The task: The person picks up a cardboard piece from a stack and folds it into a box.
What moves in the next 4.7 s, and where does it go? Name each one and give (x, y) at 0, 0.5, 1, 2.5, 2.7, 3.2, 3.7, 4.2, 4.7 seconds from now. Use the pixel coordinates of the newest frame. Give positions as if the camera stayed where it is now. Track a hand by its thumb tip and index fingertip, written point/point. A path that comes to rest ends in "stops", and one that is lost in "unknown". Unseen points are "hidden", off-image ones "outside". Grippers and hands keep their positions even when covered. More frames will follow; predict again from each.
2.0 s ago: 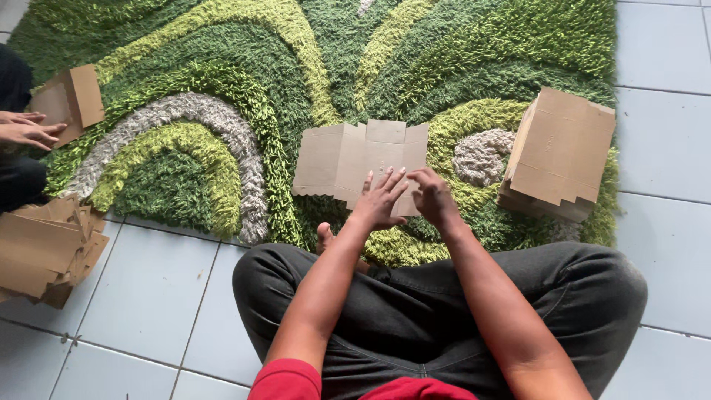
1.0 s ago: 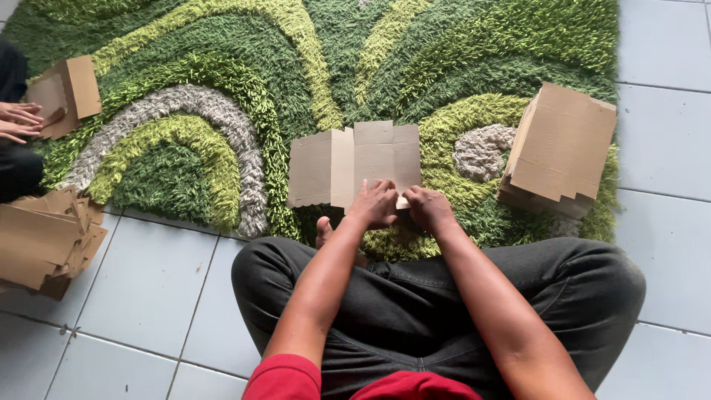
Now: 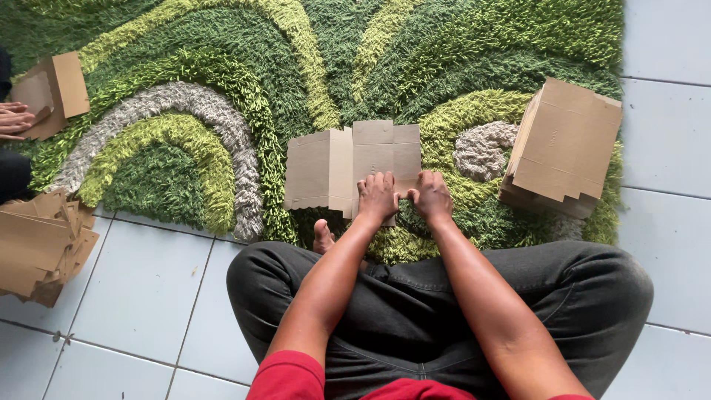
left hand: (399, 197)/(390, 185) (399, 188)/(397, 199) (395, 195)/(397, 192) stops

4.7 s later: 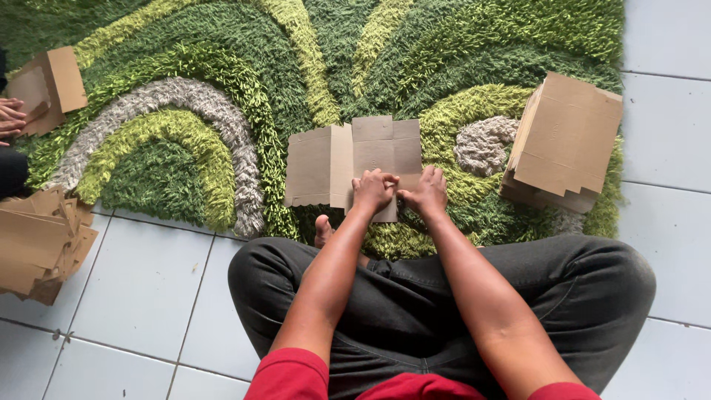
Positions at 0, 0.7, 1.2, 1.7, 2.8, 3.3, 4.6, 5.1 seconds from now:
left hand: (393, 187)/(398, 185) (394, 189)/(397, 186) (393, 188)/(396, 185) (393, 189)/(397, 186) (376, 219)/(375, 182) (392, 212)/(388, 190) (374, 187)/(369, 166) (373, 184)/(373, 183)
right hand: (400, 193)/(424, 175) (399, 193)/(423, 174) (418, 191)/(425, 180) (401, 193)/(424, 176) (397, 195)/(387, 180) (417, 214)/(409, 193) (398, 182)/(408, 180) (393, 185)/(401, 187)

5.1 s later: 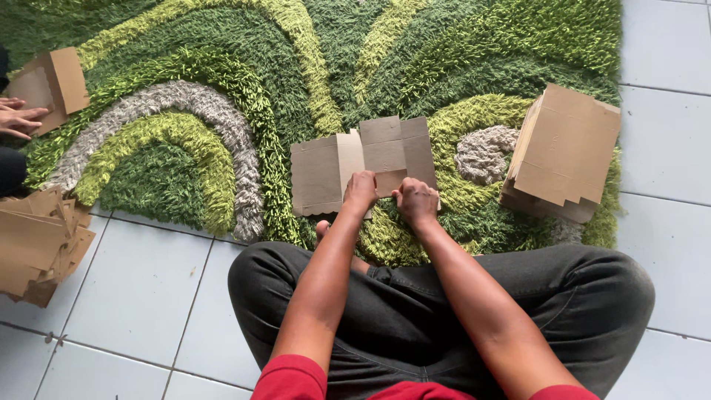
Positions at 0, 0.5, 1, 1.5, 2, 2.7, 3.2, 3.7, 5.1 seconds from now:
right hand: (395, 192)/(403, 194) (390, 193)/(394, 194) (406, 191)/(409, 192) (381, 193)/(385, 197) (409, 193)/(411, 195) (378, 195)/(379, 198) (408, 190)/(414, 191) (387, 207)/(386, 194) (387, 209)/(382, 193)

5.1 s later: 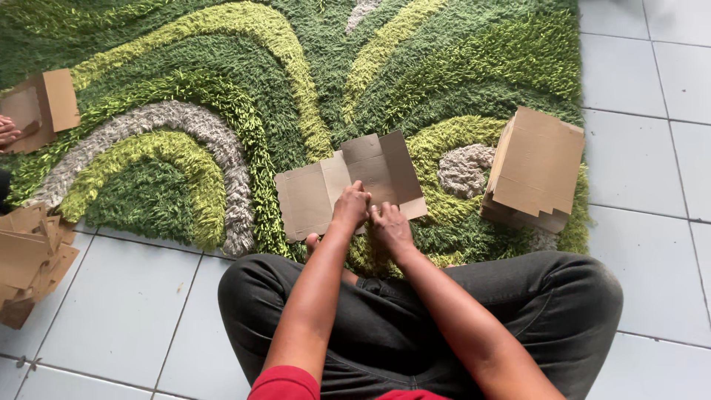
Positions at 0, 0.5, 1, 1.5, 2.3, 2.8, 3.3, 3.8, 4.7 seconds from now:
flat die-cut cardboard box blank: (350, 186) (348, 184) (349, 186) (350, 183) (357, 183) (366, 184) (383, 186) stops
left hand: (364, 207)/(369, 206) (372, 212)/(367, 204) (368, 217)/(371, 195) (368, 208)/(375, 190) (352, 220)/(376, 195) (362, 235)/(359, 212) (367, 233)/(367, 220) (363, 218)/(365, 215) (369, 212)/(364, 212)
right hand: (378, 224)/(373, 210) (394, 230)/(392, 203) (377, 228)/(364, 214) (381, 232)/(379, 208) (383, 225)/(373, 212) (385, 227)/(378, 216) (388, 233)/(389, 222) (391, 217)/(388, 217) (384, 212)/(391, 210)

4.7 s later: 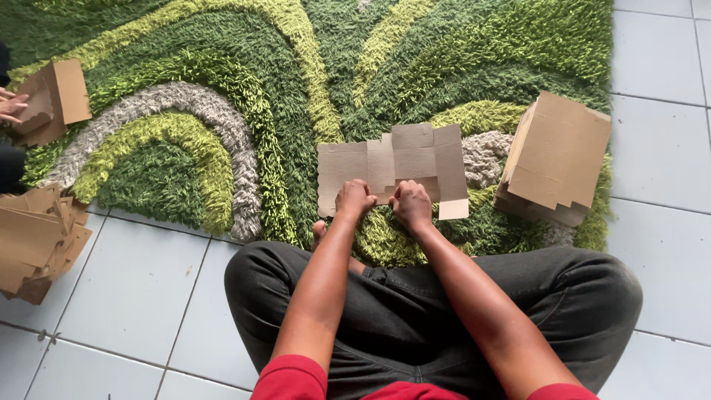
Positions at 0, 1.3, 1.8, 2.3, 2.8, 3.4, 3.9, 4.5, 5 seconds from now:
left hand: (376, 200)/(371, 200) (365, 197)/(370, 197) (375, 201)/(367, 201) (372, 200)/(368, 201) (375, 195)/(368, 197) (386, 199)/(364, 194) (363, 197)/(367, 198) (373, 202)/(364, 200) (364, 213)/(361, 192)
right hand: (392, 201)/(398, 199) (385, 203)/(409, 186) (380, 205)/(412, 179) (397, 213)/(402, 201) (387, 225)/(375, 208) (402, 230)/(397, 203) (398, 227)/(381, 203) (402, 223)/(396, 202) (386, 211)/(373, 191)

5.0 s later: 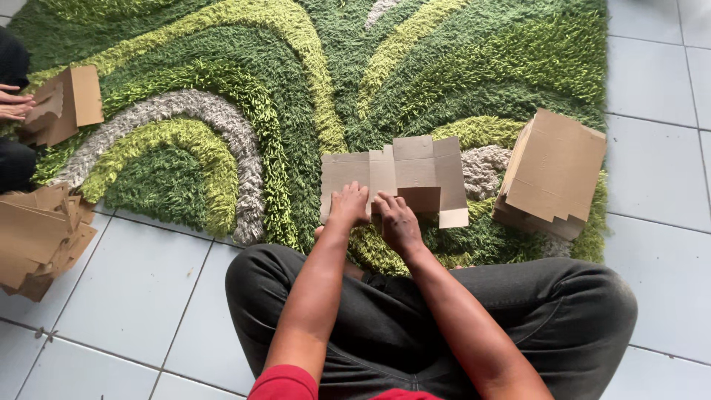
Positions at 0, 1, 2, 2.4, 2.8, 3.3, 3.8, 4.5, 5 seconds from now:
flat die-cut cardboard box blank: (393, 181) (414, 171) stops
left hand: (366, 220)/(363, 200) (374, 224)/(373, 209) (359, 211)/(361, 208) (367, 209)/(360, 206) (366, 210)/(355, 202) (366, 208)/(360, 204) (359, 208)/(362, 208) stops
right hand: (388, 218)/(375, 198) (393, 217)/(391, 216) (390, 203)/(393, 199) (388, 204)/(395, 205) (385, 207)/(392, 209) (384, 206)/(389, 208) (392, 205)/(395, 210) (369, 209)/(375, 213) (364, 211)/(368, 215)

